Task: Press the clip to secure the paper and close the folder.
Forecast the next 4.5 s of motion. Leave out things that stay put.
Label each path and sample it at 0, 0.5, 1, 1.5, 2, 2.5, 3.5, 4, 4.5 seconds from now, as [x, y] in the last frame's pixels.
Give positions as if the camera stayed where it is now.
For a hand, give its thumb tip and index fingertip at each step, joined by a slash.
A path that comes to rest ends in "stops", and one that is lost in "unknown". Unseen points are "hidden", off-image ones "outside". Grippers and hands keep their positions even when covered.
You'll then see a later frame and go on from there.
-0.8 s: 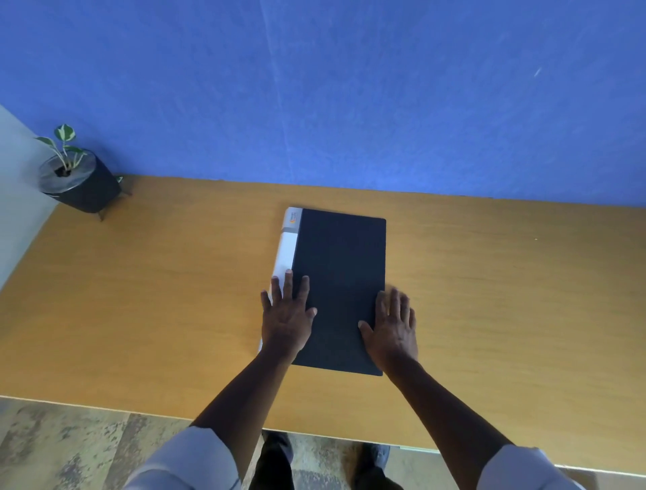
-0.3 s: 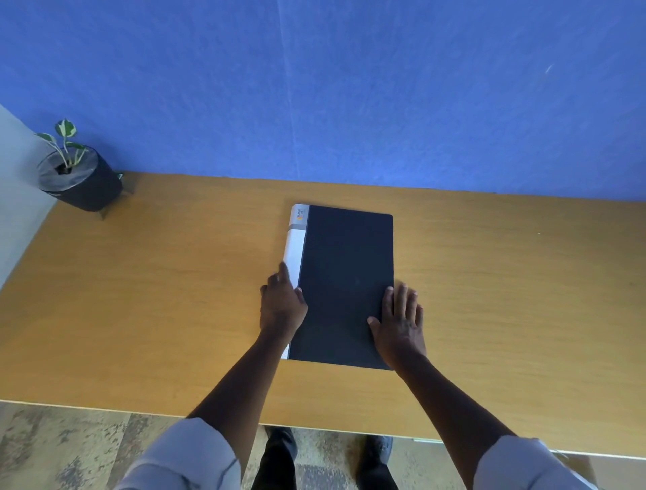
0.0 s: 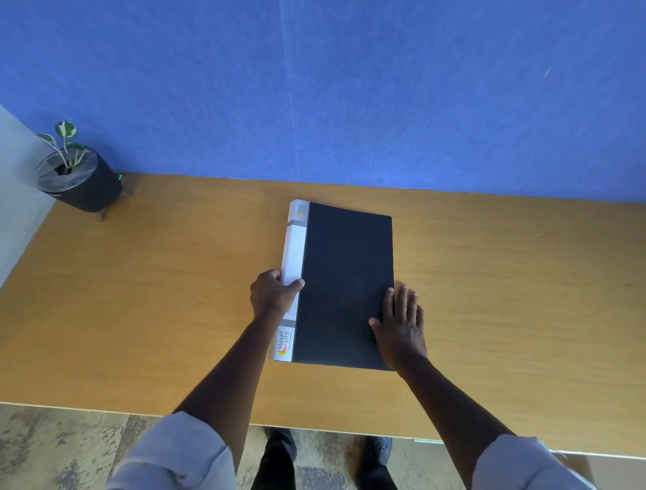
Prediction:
black folder with white spine: [337, 283] [333, 285] [293, 279] [249, 259] [245, 246] stops
left hand: [300, 280]/[287, 286] [291, 280]/[287, 282] [246, 273]/[249, 275] [199, 253]/[205, 256] [195, 238]/[194, 239] [194, 237]/[188, 230] [220, 247]/[216, 221] [219, 249]/[214, 224] [212, 242]/[208, 219]
right hand: [373, 316]/[395, 288] [370, 305]/[392, 281] [333, 285]/[360, 262] [285, 265]/[298, 241] [277, 252]/[290, 229] [276, 250]/[290, 228] [266, 252]/[283, 230] stops

